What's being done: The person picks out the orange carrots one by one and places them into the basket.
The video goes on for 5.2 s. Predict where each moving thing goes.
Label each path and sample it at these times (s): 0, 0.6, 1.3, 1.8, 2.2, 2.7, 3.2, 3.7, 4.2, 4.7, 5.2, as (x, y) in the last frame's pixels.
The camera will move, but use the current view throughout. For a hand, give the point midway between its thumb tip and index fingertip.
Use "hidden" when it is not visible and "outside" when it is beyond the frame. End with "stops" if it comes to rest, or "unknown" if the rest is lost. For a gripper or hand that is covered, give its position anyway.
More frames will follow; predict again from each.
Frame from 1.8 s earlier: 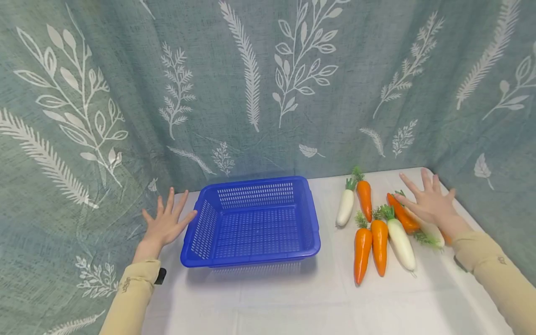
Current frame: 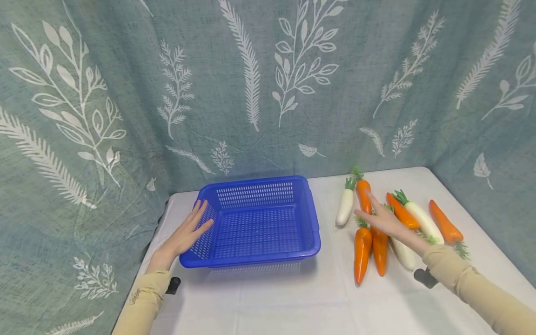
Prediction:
orange carrot: (363, 253) (363, 253) (351, 251) (350, 249) (350, 248) (350, 249) (349, 249) (350, 249) (354, 244) (351, 235) (345, 228)
right hand: (347, 198) (344, 211) (337, 228) (333, 228) (333, 228) (334, 228) (333, 228) (334, 228) (337, 224) (336, 213) (332, 205)

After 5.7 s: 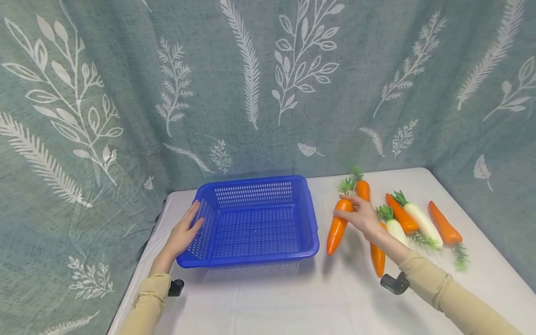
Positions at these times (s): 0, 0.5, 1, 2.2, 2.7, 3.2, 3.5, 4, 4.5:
orange carrot: (338, 225) (332, 220) (317, 215) (280, 223) (266, 226) (261, 233) (261, 236) (260, 240) (257, 243)
right hand: (326, 202) (320, 197) (307, 193) (275, 201) (262, 205) (254, 214) (257, 218) (258, 221) (256, 231)

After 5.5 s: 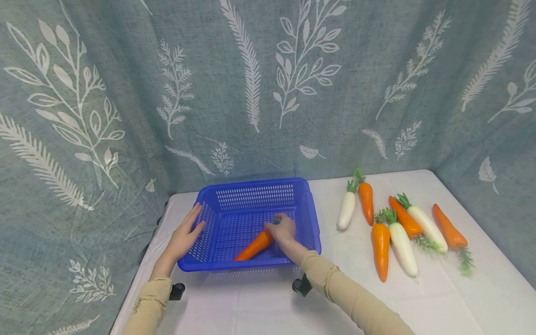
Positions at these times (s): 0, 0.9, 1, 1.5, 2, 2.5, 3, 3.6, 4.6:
right hand: (260, 218) (258, 212) (257, 212) (251, 212) (251, 212) (259, 211) (283, 202) (310, 201) (356, 212)

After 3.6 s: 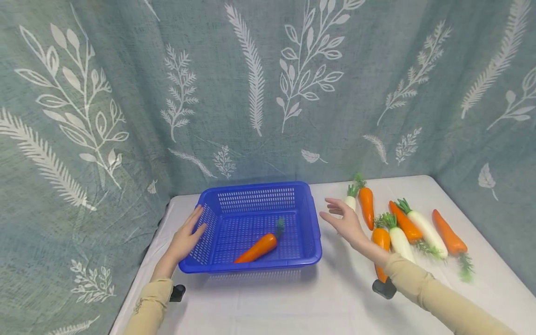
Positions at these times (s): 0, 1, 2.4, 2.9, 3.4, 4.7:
orange carrot: (381, 251) (381, 251) (373, 254) (373, 254) (372, 255) (372, 236)
right hand: (312, 205) (357, 216) (352, 227) (352, 228) (352, 228) (357, 209)

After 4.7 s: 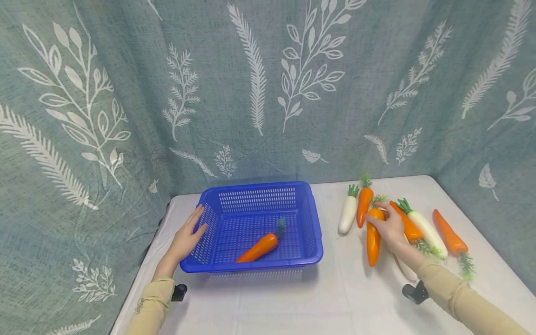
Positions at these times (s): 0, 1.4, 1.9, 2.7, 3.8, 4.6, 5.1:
orange carrot: (374, 235) (359, 229) (349, 228) (330, 224) (303, 226) (286, 233) (282, 237)
right hand: (358, 209) (346, 202) (336, 200) (318, 195) (296, 199) (281, 207) (277, 214)

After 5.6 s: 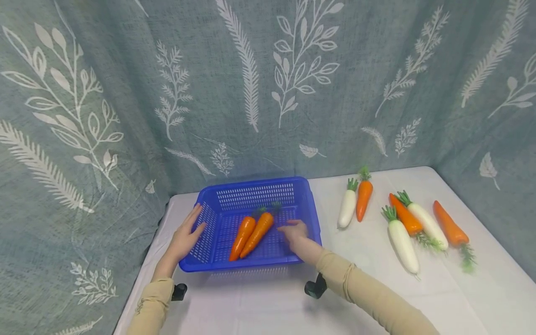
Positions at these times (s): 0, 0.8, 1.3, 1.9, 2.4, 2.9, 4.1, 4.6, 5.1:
right hand: (272, 224) (267, 226) (266, 226) (262, 224) (261, 222) (262, 221) (296, 205) (323, 193) (347, 191)

